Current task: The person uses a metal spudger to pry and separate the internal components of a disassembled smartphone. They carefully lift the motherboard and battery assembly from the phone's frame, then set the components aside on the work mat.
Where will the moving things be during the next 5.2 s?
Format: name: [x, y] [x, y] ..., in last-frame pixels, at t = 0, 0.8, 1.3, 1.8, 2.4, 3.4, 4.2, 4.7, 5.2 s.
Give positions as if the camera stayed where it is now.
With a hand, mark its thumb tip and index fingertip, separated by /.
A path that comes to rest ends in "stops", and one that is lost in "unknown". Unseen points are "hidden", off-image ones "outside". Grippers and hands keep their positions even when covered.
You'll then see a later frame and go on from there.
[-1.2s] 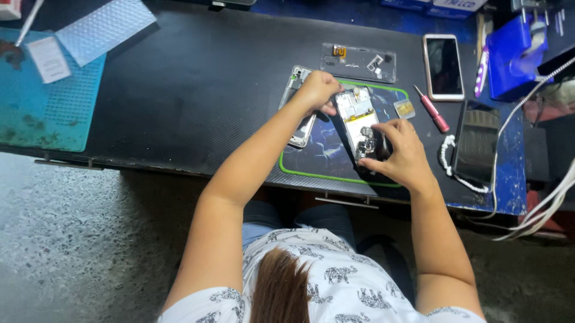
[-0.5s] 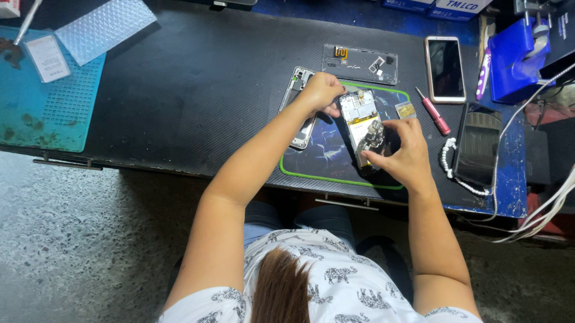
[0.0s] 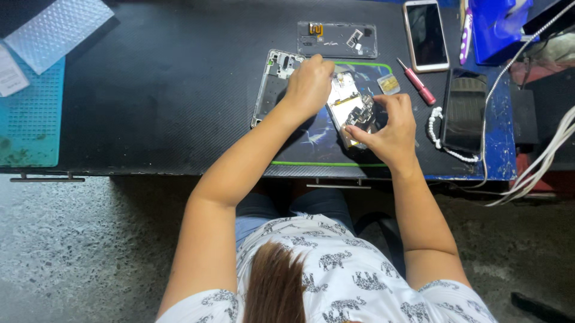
phone chassis with white battery: [347, 109] [351, 115] [351, 115] [351, 115] [351, 115] [328, 117] [337, 121] [332, 119] [333, 118]
phone motherboard: [361, 116] [353, 113] [354, 116] [352, 115] [356, 113] [378, 118] [365, 144] stops
metal tweezer-like spudger: hidden hidden hidden hidden hidden hidden [397, 127] [400, 115] [391, 104]
left hand: [326, 74]/[327, 75] [339, 106]/[344, 102] [342, 104]/[346, 103] [344, 101]/[343, 106] [343, 99]/[345, 102] [332, 170]/[333, 169] [328, 142]/[322, 102] [316, 133]/[335, 98] [322, 139]/[333, 101]
right hand: [350, 129]/[376, 100] [375, 108]/[376, 102] [371, 112]/[371, 98] [371, 112]/[371, 98] [375, 111]/[376, 98] [395, 122]/[397, 115] [407, 110]/[410, 108] [406, 122]/[406, 113] [395, 110]/[389, 108]

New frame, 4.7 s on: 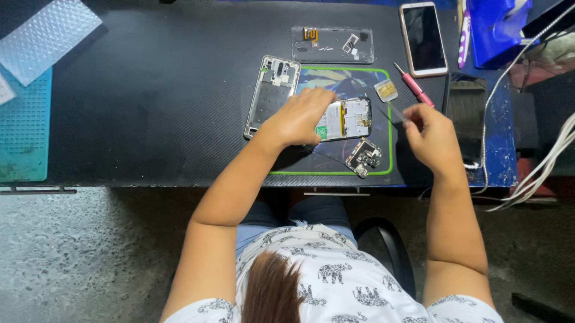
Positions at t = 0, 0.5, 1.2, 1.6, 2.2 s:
metal tweezer-like spudger: [402, 117] [391, 107] [370, 103] [371, 102] [370, 98]
right hand: [408, 123]/[408, 114] [395, 112]/[389, 109] [378, 108]/[377, 96] [384, 111]/[380, 101] [378, 105]/[375, 99]

